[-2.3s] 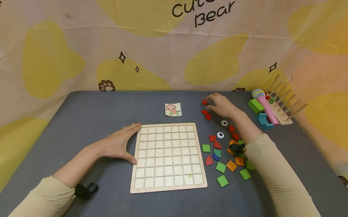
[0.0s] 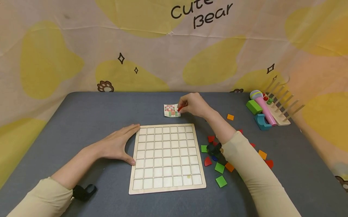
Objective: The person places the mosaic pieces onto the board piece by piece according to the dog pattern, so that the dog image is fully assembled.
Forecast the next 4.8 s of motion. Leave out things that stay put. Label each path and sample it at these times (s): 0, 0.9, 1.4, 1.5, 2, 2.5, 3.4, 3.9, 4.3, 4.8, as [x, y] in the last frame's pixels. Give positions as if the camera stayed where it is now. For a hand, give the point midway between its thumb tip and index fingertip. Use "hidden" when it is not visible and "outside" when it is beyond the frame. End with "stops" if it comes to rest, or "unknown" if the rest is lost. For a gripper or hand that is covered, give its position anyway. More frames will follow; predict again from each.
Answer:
red quarter-circle mosaic piece: [180, 110] [151, 128] stops
right hand: [177, 111] [148, 127] [147, 130] [147, 130] [147, 130] [147, 130] [182, 109] [218, 106] [228, 114] [228, 117]

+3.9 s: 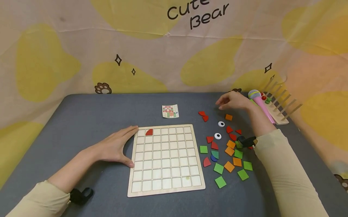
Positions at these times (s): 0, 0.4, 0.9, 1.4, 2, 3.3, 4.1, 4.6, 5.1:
orange square mosaic piece: [229, 117] [229, 117] [228, 116] [227, 116] [222, 113] [158, 124] [157, 131] stops
right hand: [216, 107] [227, 114] [226, 117] [226, 116] [221, 112] [155, 122] [155, 129] [155, 130] [157, 125]

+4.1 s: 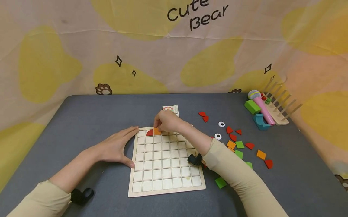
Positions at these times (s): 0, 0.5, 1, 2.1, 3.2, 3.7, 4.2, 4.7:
red quarter-circle mosaic piece: [202, 114] [202, 114] [202, 114] [202, 114] [200, 113] [192, 104] [176, 114] [166, 129]
right hand: [155, 130] [155, 131] [157, 125] [197, 107] [200, 111] [188, 105] [171, 114] [162, 129]

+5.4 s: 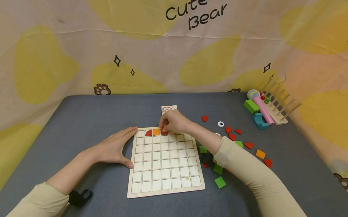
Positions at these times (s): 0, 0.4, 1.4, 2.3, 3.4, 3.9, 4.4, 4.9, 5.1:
red quarter-circle mosaic piece: [205, 119] [205, 119] [205, 119] [205, 119] [205, 118] [200, 116] [180, 115] [159, 123] [152, 126]
right hand: [160, 131] [159, 131] [168, 121] [203, 115] [202, 120] [198, 119] [175, 117] [155, 127] [149, 129]

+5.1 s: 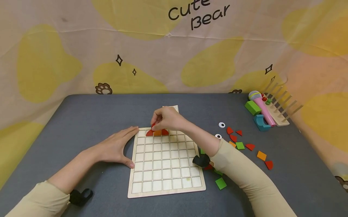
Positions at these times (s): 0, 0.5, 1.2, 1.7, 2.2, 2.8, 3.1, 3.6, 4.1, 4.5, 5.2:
red quarter-circle mosaic piece: [153, 126] [141, 140] stops
green square mosaic piece: [203, 151] [203, 151] [203, 151] [203, 151] [203, 151] [203, 151] [203, 151] [203, 151] [203, 151] [203, 151] [194, 144]
right hand: [150, 129] [138, 138] [139, 140] [138, 140] [138, 140] [163, 117] [183, 118] [200, 142] [202, 151] [202, 152] [191, 143]

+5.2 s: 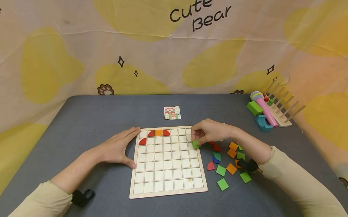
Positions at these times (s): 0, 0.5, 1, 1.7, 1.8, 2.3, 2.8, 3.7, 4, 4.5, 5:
green square mosaic piece: [196, 145] [176, 139] [152, 141] [141, 148] stops
right hand: [193, 144] [172, 138] [150, 139] [139, 146] [140, 146] [140, 147] [141, 147] [186, 127] [200, 134] [210, 142] [210, 142]

